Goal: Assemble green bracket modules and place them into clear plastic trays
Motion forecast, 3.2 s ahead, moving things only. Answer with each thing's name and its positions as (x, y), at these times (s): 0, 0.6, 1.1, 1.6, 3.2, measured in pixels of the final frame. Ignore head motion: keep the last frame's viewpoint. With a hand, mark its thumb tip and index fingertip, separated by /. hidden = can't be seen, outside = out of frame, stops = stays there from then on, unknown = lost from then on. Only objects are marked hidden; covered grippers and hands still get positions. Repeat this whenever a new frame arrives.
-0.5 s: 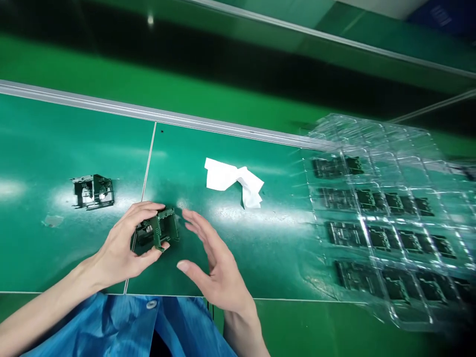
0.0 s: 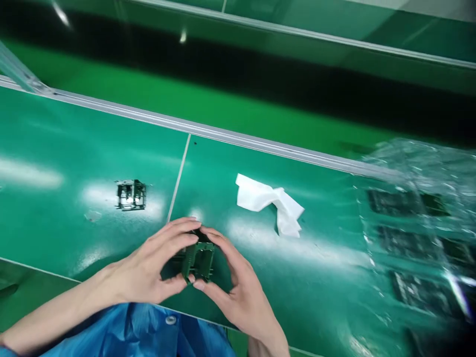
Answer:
green bracket module: (195, 259) (180, 206) (177, 217) (171, 225) (182, 232)
green bracket module: (131, 194) (137, 195) (137, 214) (145, 223) (118, 211)
left hand: (186, 272)/(199, 237) (136, 207)/(133, 180) (135, 232)/(124, 197) (142, 239)/(140, 203) (103, 222)/(106, 242)
right hand: (195, 272)/(202, 228) (186, 218)/(190, 187) (185, 237)/(183, 196) (175, 245)/(173, 203) (183, 262)/(177, 270)

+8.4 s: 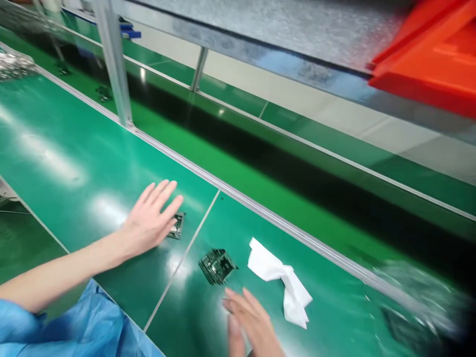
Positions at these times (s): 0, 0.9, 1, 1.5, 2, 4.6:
green bracket module: (217, 267) (217, 267) (218, 269) (214, 273) (221, 267) (198, 255)
green bracket module: (176, 225) (172, 225) (169, 227) (176, 228) (176, 228) (165, 243)
left hand: (169, 215)/(177, 198) (177, 215)/(181, 210) (177, 216)/(180, 214) (166, 230)/(182, 216) (139, 259)/(159, 246) (166, 265)/(172, 228)
right hand: (246, 314)/(235, 303) (209, 279)/(236, 254) (208, 280)/(233, 254) (199, 286)/(214, 260) (210, 285)/(218, 260) (193, 262)/(207, 244)

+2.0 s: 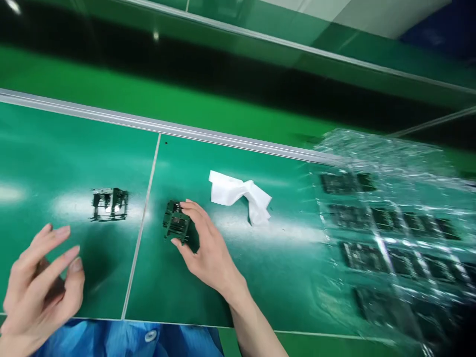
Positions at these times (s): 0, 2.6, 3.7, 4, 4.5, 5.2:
green bracket module: (177, 221) (149, 220) (113, 266) (127, 264) (134, 267) (131, 260)
green bracket module: (109, 204) (104, 228) (94, 258) (95, 260) (87, 274) (91, 265)
left hand: (85, 258)/(78, 244) (123, 246)/(120, 202) (102, 280)/(97, 226) (107, 281)/(97, 225) (100, 294)/(91, 238) (103, 286)/(91, 233)
right hand: (180, 236)/(179, 211) (157, 224)/(170, 198) (117, 282)/(140, 231) (133, 278)/(151, 231) (131, 283)/(157, 232) (134, 278)/(147, 230)

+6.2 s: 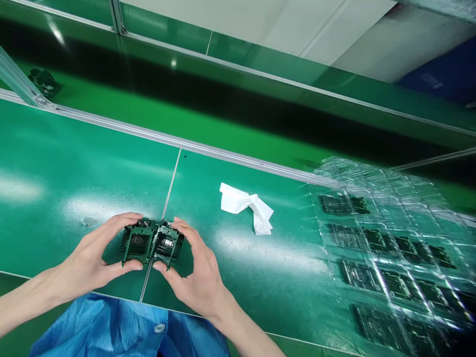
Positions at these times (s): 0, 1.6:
green bracket module: (167, 244) (186, 198)
green bracket module: (138, 242) (127, 198)
left hand: (140, 259)/(141, 220) (101, 188)/(125, 191)
right hand: (158, 259)/(173, 223) (197, 187)/(179, 186)

